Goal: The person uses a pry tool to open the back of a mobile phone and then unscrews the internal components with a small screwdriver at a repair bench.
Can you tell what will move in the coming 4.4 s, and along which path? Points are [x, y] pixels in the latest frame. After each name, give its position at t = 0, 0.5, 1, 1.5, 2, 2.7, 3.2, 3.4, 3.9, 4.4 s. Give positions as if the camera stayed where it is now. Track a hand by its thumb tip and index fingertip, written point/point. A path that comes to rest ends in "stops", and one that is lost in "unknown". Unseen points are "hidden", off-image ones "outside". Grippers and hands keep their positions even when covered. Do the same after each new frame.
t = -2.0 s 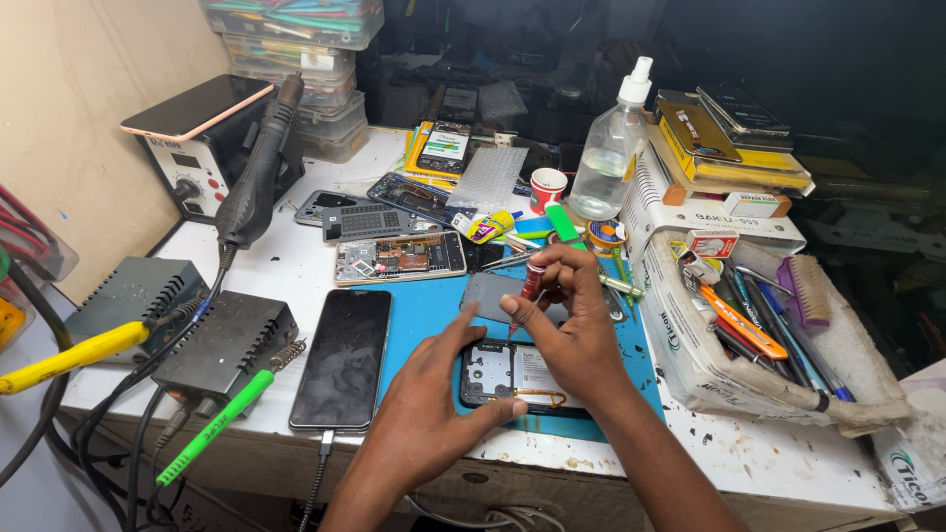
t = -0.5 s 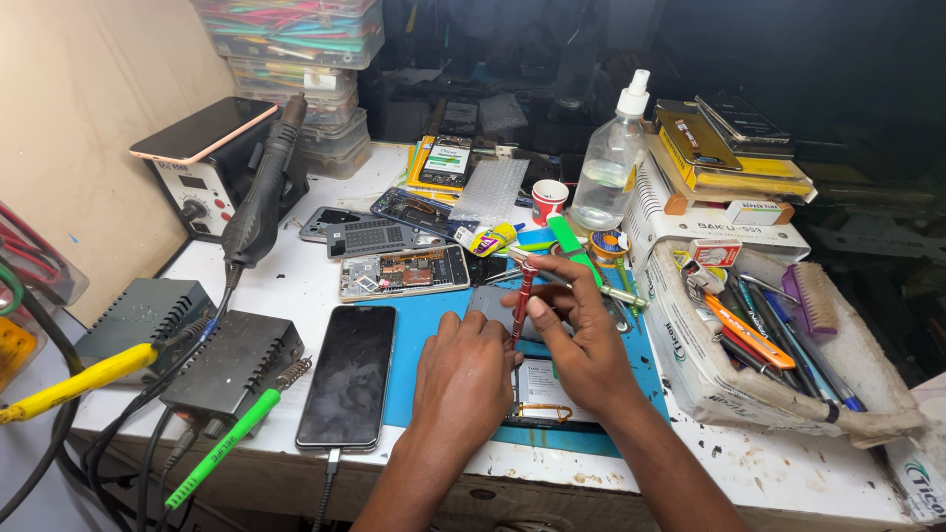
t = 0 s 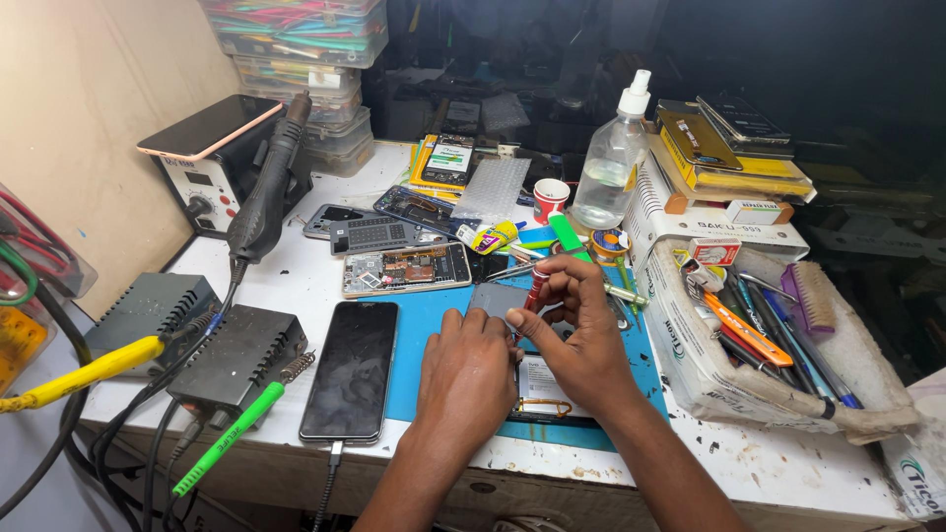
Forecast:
red precision screwdriver: [532, 299] [572, 279] [593, 275] [523, 303] [507, 309] [469, 299] [468, 306] [476, 307] stops
left hand: [512, 355]/[497, 344] [514, 354]/[501, 346] [509, 303]/[515, 296] [465, 363]/[469, 340] [462, 364]/[467, 339] [460, 362]/[460, 340] [458, 363]/[458, 344] [461, 360]/[459, 340] stops
right hand: [519, 315]/[538, 268] [572, 279]/[602, 238] [593, 273]/[628, 236] [520, 313]/[543, 272] [505, 319]/[528, 279] [463, 315]/[474, 265] [458, 332]/[471, 273] [473, 323]/[478, 267] [468, 323]/[486, 266] [466, 325]/[484, 265]

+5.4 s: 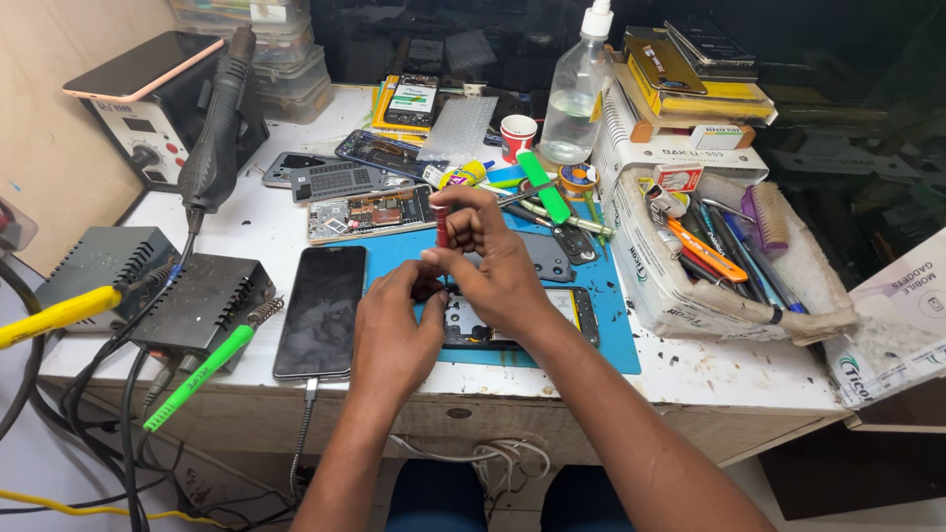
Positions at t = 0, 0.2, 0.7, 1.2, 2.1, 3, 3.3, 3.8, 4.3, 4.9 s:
red precision screwdriver: [442, 241] [447, 236] [440, 240] [439, 237] [454, 245] [550, 193] [540, 196] [528, 205] [523, 209] [466, 245]
left hand: [440, 296]/[434, 279] [441, 296]/[436, 281] [436, 293]/[434, 280] [439, 296]/[432, 278] [446, 290]/[435, 289] [464, 235]/[469, 231] [433, 279]/[435, 275] [448, 284]/[445, 282] [443, 316]/[439, 281] [397, 236]/[404, 268]
right hand: [435, 256]/[437, 202] [448, 251]/[445, 196] [446, 244]/[440, 198] [443, 245]/[440, 196] [438, 249]/[452, 207] [560, 182]/[590, 152] [547, 187]/[574, 155] [537, 195]/[558, 161] [531, 199]/[552, 162] [464, 240]/[473, 204]

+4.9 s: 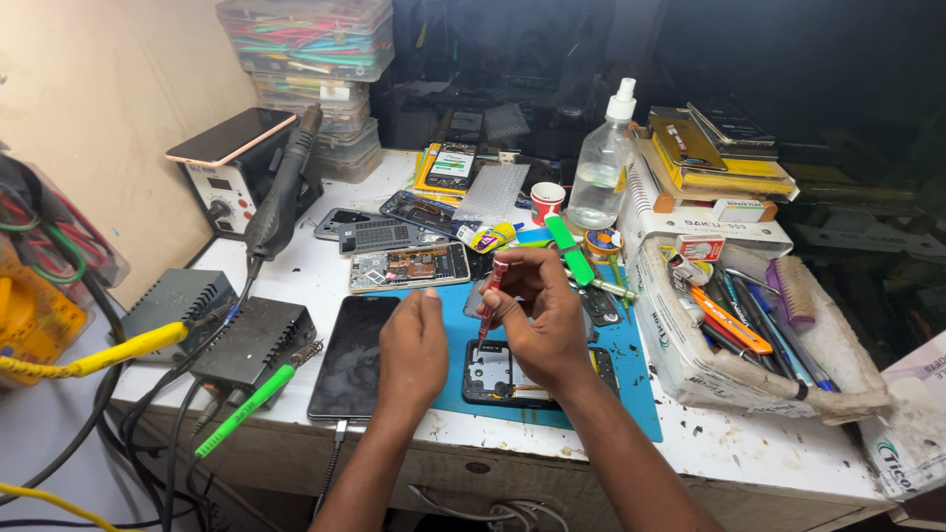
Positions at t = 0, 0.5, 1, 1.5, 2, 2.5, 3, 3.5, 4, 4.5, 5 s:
red precision screwdriver: [491, 299] [476, 313] [469, 324] [471, 325] [466, 325] [466, 322] [463, 325] [458, 334] [472, 332] [482, 326] [491, 324]
left hand: [429, 287]/[434, 317] [450, 290]/[447, 332] [442, 290]/[447, 322] [439, 294]/[450, 320] [435, 309]/[449, 329] [437, 329]/[452, 334] [434, 332]/[448, 330] [428, 335]/[437, 328] [447, 337]/[452, 324] [455, 347]/[461, 340] [475, 383]/[467, 376]
right hand: [489, 294]/[500, 262] [474, 312]/[482, 277] [469, 324]/[470, 289] [463, 351]/[473, 295] [462, 342]/[467, 293] [481, 342]/[463, 288] [461, 346]/[462, 289] [447, 350]/[457, 291] [466, 349]/[471, 285] [480, 340]/[486, 281] [488, 334]/[501, 282]

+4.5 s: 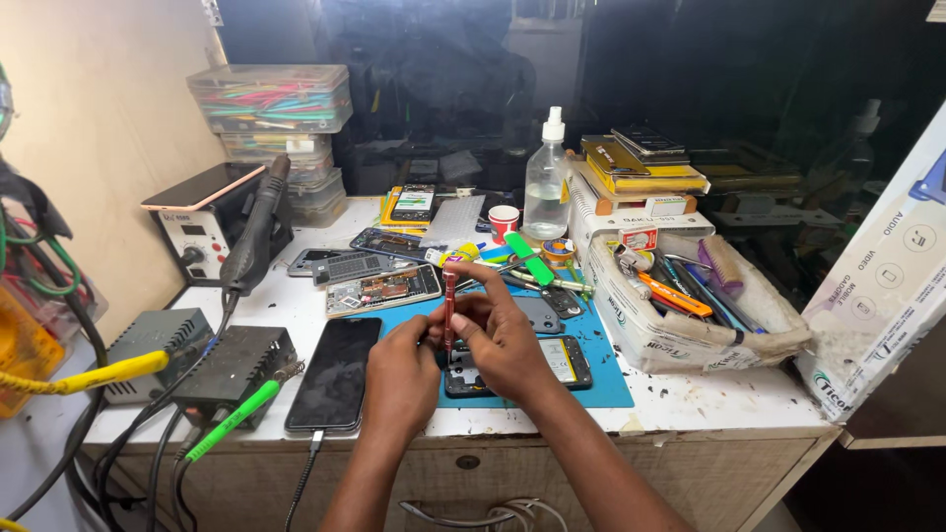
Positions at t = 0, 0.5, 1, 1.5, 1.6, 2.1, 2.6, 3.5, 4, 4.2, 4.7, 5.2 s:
red precision screwdriver: [449, 309] [458, 308] [471, 301] [466, 301] stops
left hand: [428, 335]/[433, 330] [449, 368]/[442, 364] [432, 328]/[431, 330] [468, 283]/[461, 287] [474, 294]/[462, 291] [456, 309]/[449, 308] [435, 299]/[433, 291] [437, 332]/[438, 329] [437, 332]/[438, 328] [437, 332]/[439, 329] [439, 329]/[439, 327] [434, 325]/[436, 322]
right hand: [448, 321]/[449, 269] [455, 318]/[462, 269] [468, 307]/[476, 263] [468, 308]/[469, 266] [460, 307]/[465, 269] [463, 311]/[463, 269] [459, 315]/[464, 269] [459, 324]/[459, 270] [446, 322]/[460, 268] [462, 319]/[458, 267] stops

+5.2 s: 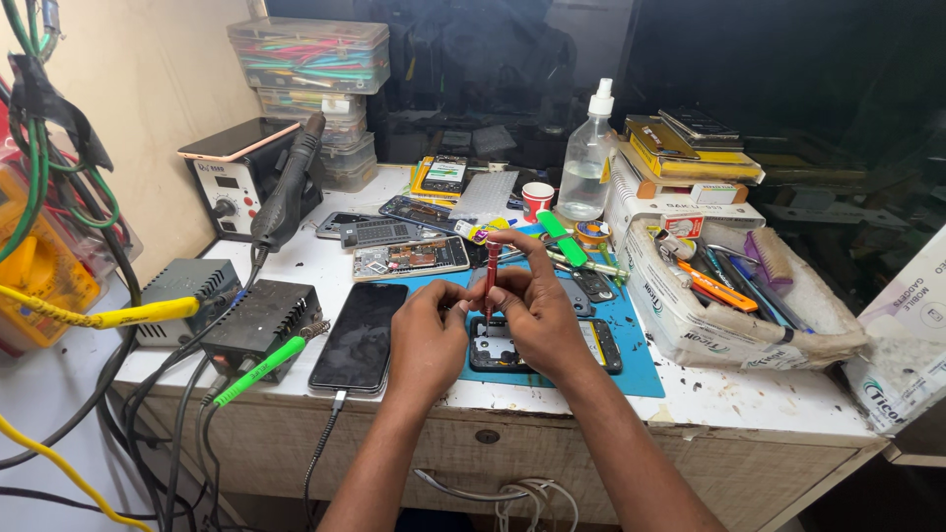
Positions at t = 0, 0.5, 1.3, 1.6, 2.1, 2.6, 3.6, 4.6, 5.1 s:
red precision screwdriver: [491, 282] [495, 280] [487, 278] [488, 277] [492, 273] [609, 242] [531, 266] [503, 283] [518, 292]
left hand: [463, 302]/[464, 298] [484, 325]/[473, 316] [486, 330]/[475, 330] [487, 329]/[478, 330] [486, 323]/[477, 326] [494, 317]/[479, 325] [491, 296]/[482, 286] [497, 311]/[485, 306] [495, 317]/[488, 309]
right hand: [491, 294]/[492, 237] [496, 281]/[500, 234] [484, 290]/[492, 237] [488, 283]/[494, 234] [486, 290]/[503, 232] [590, 243]/[652, 211] [521, 277]/[545, 223] [491, 305]/[500, 241] [512, 313]/[519, 247]

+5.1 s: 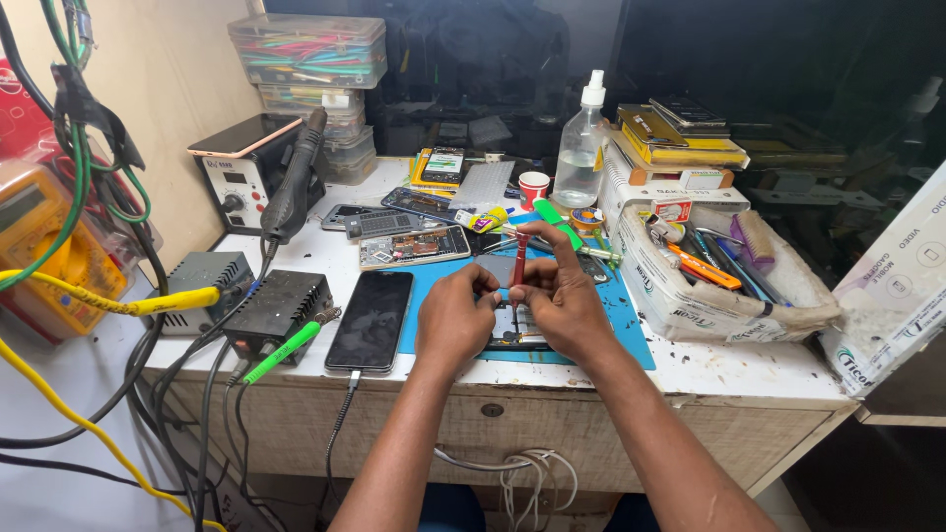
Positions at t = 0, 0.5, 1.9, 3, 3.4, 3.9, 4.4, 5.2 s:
red precision screwdriver: [519, 272] [519, 272] [523, 275] [525, 274] [522, 272] [528, 272] [605, 242] [604, 244]
left hand: [498, 297]/[490, 290] [499, 293]/[490, 288] [500, 296]/[490, 292] [519, 325]/[506, 319] [518, 325]/[507, 319] [516, 326]/[505, 320] [525, 319]/[510, 322] [532, 322]/[515, 321]
right hand: [513, 292]/[520, 229] [497, 295]/[519, 228] [525, 286]/[528, 230] [523, 277]/[533, 233] [525, 278]/[528, 229] [511, 291]/[531, 233] [592, 248]/[638, 207] [594, 247]/[640, 207]

